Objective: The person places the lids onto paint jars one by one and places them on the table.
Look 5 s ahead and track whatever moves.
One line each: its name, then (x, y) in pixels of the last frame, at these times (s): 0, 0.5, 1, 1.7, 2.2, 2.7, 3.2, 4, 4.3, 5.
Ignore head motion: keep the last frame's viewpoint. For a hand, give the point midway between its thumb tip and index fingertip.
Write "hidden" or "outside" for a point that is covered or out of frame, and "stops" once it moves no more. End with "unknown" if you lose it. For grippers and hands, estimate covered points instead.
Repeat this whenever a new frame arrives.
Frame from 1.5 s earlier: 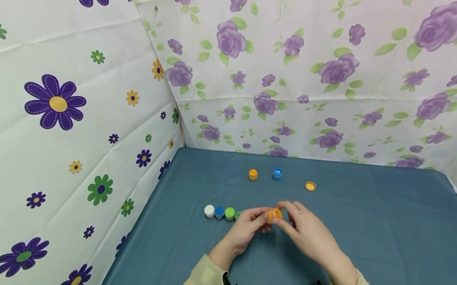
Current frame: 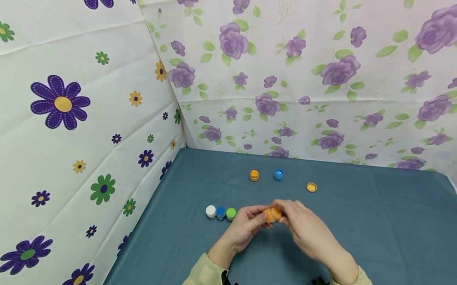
orange paint jar with lid: (273, 215) (273, 213) (265, 213) (249, 208) (252, 217) stops
left hand: (269, 209) (270, 210) (265, 211) (250, 206) (253, 215) (253, 218) (253, 217) (246, 175) (248, 174) (252, 175)
right hand: (271, 210) (270, 210) (275, 203) (304, 206) (302, 211) (299, 214) (299, 217) (301, 220) (305, 216) (305, 217)

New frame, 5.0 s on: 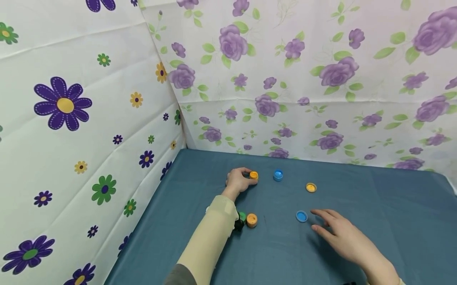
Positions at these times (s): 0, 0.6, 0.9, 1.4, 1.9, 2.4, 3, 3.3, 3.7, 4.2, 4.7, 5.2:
yellow paint jar: (253, 177) (247, 170) (247, 179) (257, 193) (260, 194) (262, 197) (262, 196) (263, 196) (266, 199) (269, 201) (270, 203) (270, 205)
yellow jar lid: (311, 188) (311, 188) (311, 188) (311, 188) (312, 189) (314, 190) (309, 189) (307, 188) (290, 196) (281, 199) (279, 202) (278, 204)
left hand: (251, 175) (248, 168) (247, 177) (255, 192) (257, 192) (259, 196) (259, 195) (259, 195) (263, 198) (266, 200) stops
right hand: (305, 217) (307, 213) (308, 204) (309, 187) (303, 188) (305, 189) (307, 183) (300, 185) (282, 193) (276, 197) (273, 200) (273, 202)

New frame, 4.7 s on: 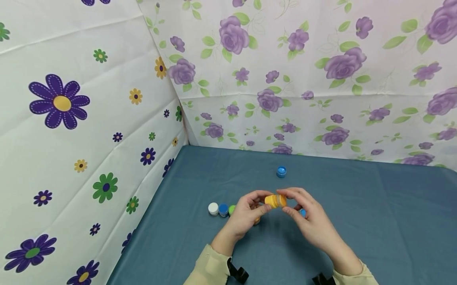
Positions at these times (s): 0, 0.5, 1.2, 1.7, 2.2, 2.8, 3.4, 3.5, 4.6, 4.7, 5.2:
yellow paint jar: (272, 201) (273, 203) (273, 205) (275, 212) (274, 206) (272, 205) (274, 207) (271, 204) (271, 204) (270, 204) (265, 207)
yellow jar lid: (281, 200) (281, 202) (281, 204) (280, 211) (282, 206) (280, 204) (280, 207) (278, 202) (279, 201) (278, 201) (266, 203)
left hand: (269, 199) (270, 200) (271, 202) (275, 209) (272, 204) (271, 203) (273, 204) (270, 201) (272, 202) (271, 202) (266, 204)
right hand: (276, 198) (275, 200) (274, 203) (278, 209) (277, 198) (274, 204) (277, 203) (273, 198) (273, 200) (272, 201) (281, 197)

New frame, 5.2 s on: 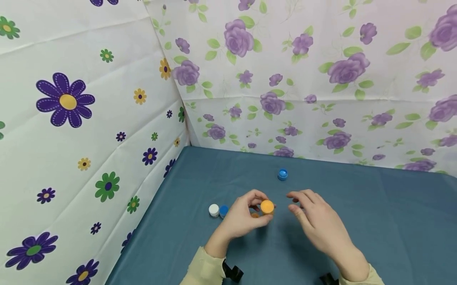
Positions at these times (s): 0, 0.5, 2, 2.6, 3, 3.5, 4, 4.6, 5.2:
yellow paint jar: (266, 209) (269, 213) (268, 228) stops
yellow jar lid: (267, 206) (269, 211) (268, 224) stops
light blue paint jar: (283, 174) (283, 174) (283, 174) (283, 174) (283, 174) (276, 172) (278, 182) (270, 191) (268, 192)
light blue jar lid: hidden (306, 217) (306, 217) (306, 216) (307, 217) (307, 218) (306, 218) (307, 217) (305, 202)
left hand: (268, 206) (269, 211) (273, 182) (279, 173) (280, 173) (275, 171) (278, 178) (268, 187) (266, 188)
right hand: (283, 200) (305, 201) (299, 212) (296, 214) (297, 216) (296, 216) (296, 216) (298, 214) (294, 196)

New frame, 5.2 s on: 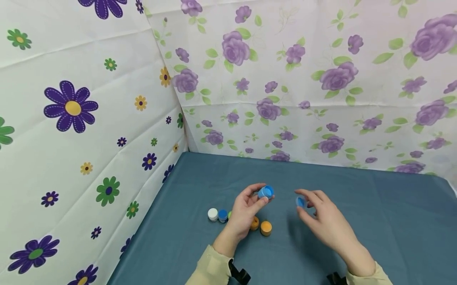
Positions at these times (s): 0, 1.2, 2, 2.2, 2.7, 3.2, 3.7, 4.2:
light blue paint jar: (266, 193) (269, 198) (271, 200) (271, 201) (272, 204) (277, 207) (275, 207) (278, 214)
light blue jar lid: (301, 203) (289, 193) (279, 198) (278, 199) (279, 203) (285, 207) (283, 206) (283, 213)
left hand: (264, 190) (266, 195) (266, 195) (267, 196) (269, 198) (274, 203) (272, 201) (279, 213)
right hand: (290, 197) (280, 190) (273, 195) (273, 198) (273, 201) (284, 206) (277, 204) (281, 210)

